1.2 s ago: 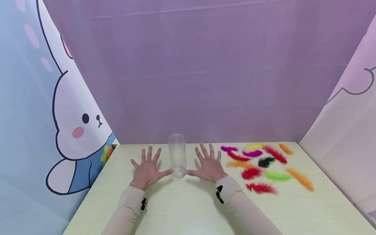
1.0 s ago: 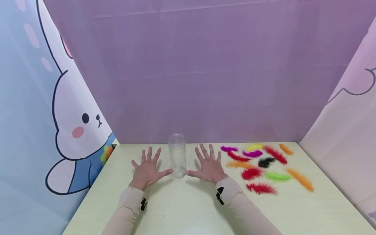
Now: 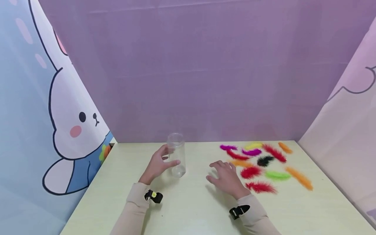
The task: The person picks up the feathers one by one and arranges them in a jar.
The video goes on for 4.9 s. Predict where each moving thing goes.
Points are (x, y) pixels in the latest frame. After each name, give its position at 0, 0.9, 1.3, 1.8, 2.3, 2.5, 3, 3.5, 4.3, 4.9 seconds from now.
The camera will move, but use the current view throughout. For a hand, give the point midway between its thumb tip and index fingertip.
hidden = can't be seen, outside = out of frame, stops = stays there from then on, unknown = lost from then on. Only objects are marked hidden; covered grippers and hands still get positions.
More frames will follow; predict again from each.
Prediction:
red feather: (251, 172) (251, 172) (251, 172) (251, 172) (244, 173) (245, 173) (247, 172) (250, 170) (239, 165) (231, 163)
right hand: (207, 172) (241, 165) (242, 172) (241, 178) (241, 177) (242, 177) (244, 169) (247, 160) (245, 156) (241, 153)

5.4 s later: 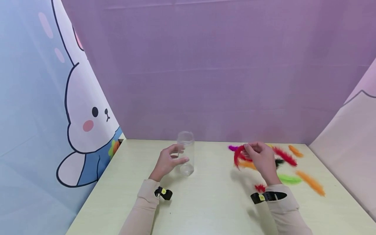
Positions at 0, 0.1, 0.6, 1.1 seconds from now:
red feather: (237, 153) (236, 151) (226, 139) (219, 131)
right hand: (244, 146) (242, 144) (237, 134) (230, 127)

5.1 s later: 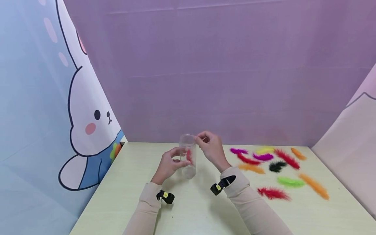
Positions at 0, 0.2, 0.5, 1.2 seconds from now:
right hand: (194, 139) (194, 140) (200, 144) (224, 165)

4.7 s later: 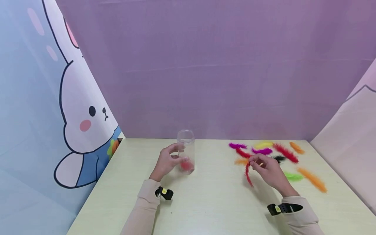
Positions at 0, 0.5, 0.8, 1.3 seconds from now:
red feather: (248, 174) (238, 165) (234, 160) (231, 146)
right hand: (249, 164) (245, 160) (243, 154) (242, 143)

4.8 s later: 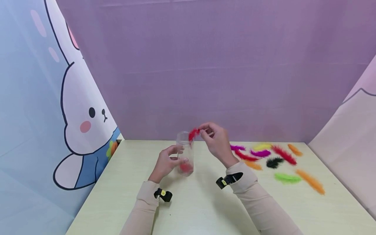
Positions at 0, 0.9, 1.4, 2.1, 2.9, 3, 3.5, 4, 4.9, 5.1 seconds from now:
red feather: (193, 134) (191, 140) (190, 145) (187, 165) stops
right hand: (198, 130) (193, 134) (192, 136) (192, 137) (214, 150) (221, 151) (251, 153) (264, 163) (264, 174) (263, 173)

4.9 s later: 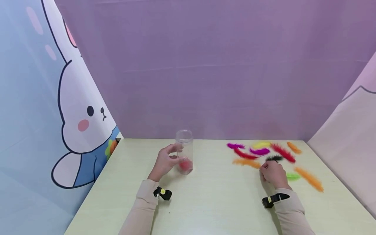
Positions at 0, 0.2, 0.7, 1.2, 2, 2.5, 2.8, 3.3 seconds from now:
orange feather: (247, 163) (247, 162) (245, 157) (246, 151) (246, 146) (243, 147) (243, 147) (241, 144)
right hand: (263, 173) (262, 171) (259, 163) (259, 157) (259, 152) (258, 150) (258, 149) (256, 144)

